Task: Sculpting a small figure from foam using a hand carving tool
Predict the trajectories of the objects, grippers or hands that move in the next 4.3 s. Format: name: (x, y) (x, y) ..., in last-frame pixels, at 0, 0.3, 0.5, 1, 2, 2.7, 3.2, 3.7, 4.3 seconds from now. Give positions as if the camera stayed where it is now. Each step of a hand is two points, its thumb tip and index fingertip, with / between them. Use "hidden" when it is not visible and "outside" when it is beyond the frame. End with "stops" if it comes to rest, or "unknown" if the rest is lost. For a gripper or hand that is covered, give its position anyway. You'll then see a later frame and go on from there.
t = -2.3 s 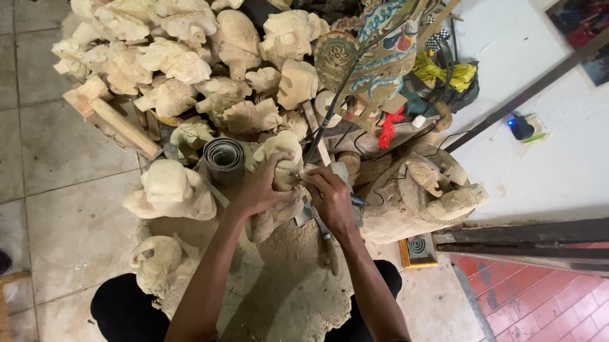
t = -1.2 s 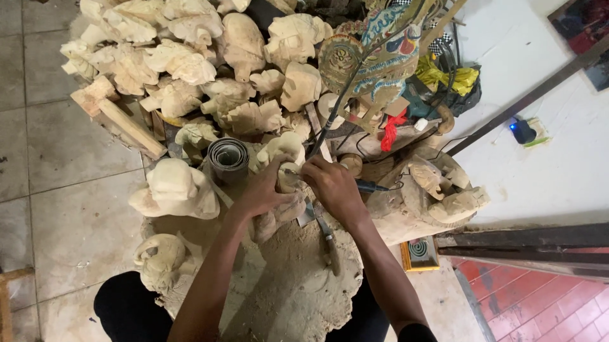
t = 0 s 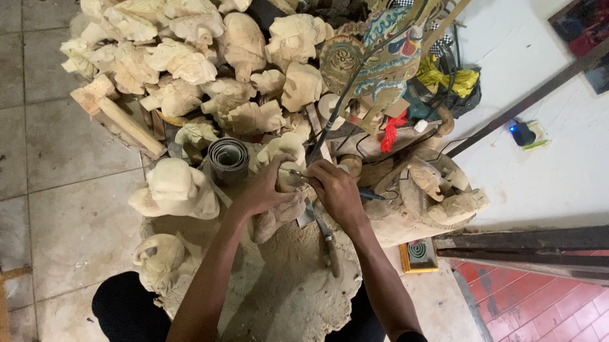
black corded rotary carving tool: (333, 185) (333, 186) (333, 185) (335, 184) (318, 193) (318, 193) (319, 190) (318, 187) (315, 186)
left hand: (296, 194)/(294, 159) (295, 193)/(294, 158) (294, 195)/(294, 161) (294, 198)/(294, 163) (290, 194)/(289, 158) (293, 197)/(291, 160) (300, 185)/(280, 160) (298, 176)/(279, 148) (294, 175)/(276, 148)

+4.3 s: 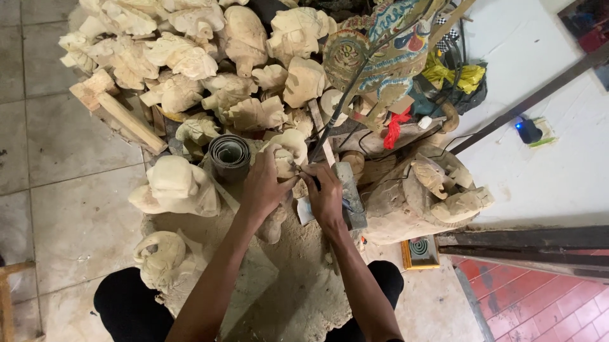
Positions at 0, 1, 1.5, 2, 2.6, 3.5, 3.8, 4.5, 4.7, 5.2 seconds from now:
left hand: (296, 173)/(279, 145) (297, 173)/(279, 144) (297, 173)/(278, 145) (297, 173)/(280, 144) (302, 179)/(284, 148) stops

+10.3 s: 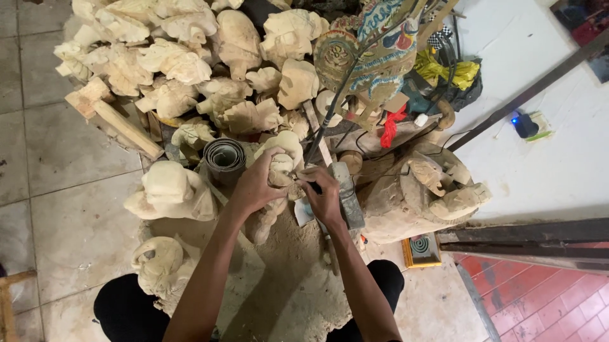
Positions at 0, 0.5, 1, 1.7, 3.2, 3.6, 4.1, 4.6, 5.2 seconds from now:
small carved figure: (279, 178) (278, 180) (272, 191) (275, 198) (272, 194) (273, 193) (272, 193) (273, 193) (276, 196)
black corded rotary carving tool: (317, 188) (315, 187) (306, 190) (309, 203) (311, 198) (323, 190) stops
small piece of sandpaper: (304, 212) (304, 212) (304, 212) (304, 212) (304, 212) (304, 212) (301, 214) (313, 202) (277, 186)
left hand: (289, 187)/(285, 149) (289, 190)/(286, 149) (280, 206)/(278, 162) (282, 215)/(278, 172) (275, 220)/(270, 172) (290, 207)/(268, 171) (287, 206)/(269, 173) (285, 206)/(268, 172) (293, 208)/(276, 180)
right hand: (296, 178)/(299, 176) (299, 178)/(301, 163) (306, 191)/(306, 176) (314, 209)/(308, 188) (325, 208)/(315, 189) (301, 219)/(304, 208) (293, 217)/(299, 209) (319, 207)/(317, 201) (282, 195)/(278, 186)

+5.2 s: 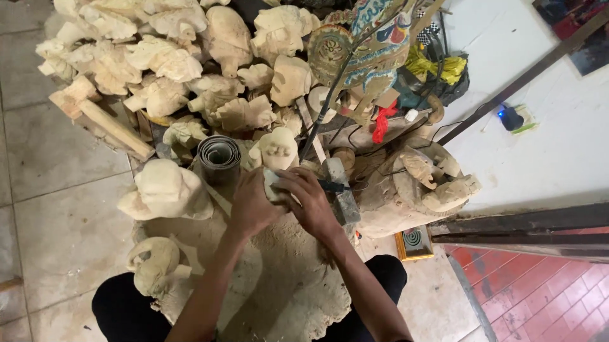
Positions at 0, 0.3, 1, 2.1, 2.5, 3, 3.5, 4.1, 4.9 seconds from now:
small piece of sandpaper: (275, 181) (278, 181) (279, 181) (279, 185) (270, 185) (262, 193) (294, 181) (287, 180) (285, 183)
right hand: (280, 190)/(275, 181) (280, 191)/(274, 186) (289, 195)/(282, 188) (287, 188)/(281, 180) (270, 202)/(265, 197) (265, 204)/(259, 202) (293, 183)/(284, 174) (289, 180)/(279, 169) (273, 191)/(268, 183)

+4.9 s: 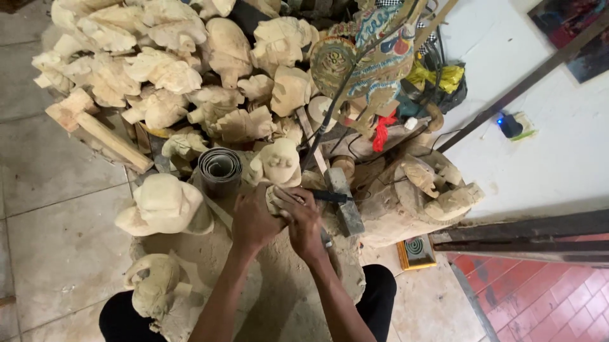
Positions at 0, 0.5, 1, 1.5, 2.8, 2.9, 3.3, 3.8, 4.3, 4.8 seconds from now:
small carved figure: (274, 202) (274, 203) (274, 203) (280, 204) (285, 206) (290, 210) (281, 207) (276, 204) (279, 205) (282, 207)
small piece of sandpaper: (288, 197) (292, 192) (286, 190) (303, 183) (311, 191) (302, 196) (287, 197) (284, 196) (283, 198) (298, 196)
left hand: (288, 211)/(272, 190) (292, 210)/(272, 188) (292, 207)/(272, 188) (299, 215)/(277, 189) (291, 225)/(290, 187) (299, 233)/(296, 191) (294, 217)/(282, 193) (289, 205)/(280, 186) (296, 215)/(281, 187) (297, 215)/(283, 187)
right hand: (277, 206)/(271, 198) (280, 207)/(272, 199) (280, 204)/(270, 194) (312, 183)/(295, 176) (323, 196)/(311, 180) (306, 201)/(297, 186) (284, 208)/(283, 196) (282, 212)/(275, 204) (287, 190)/(286, 181) (294, 200)/(289, 190)

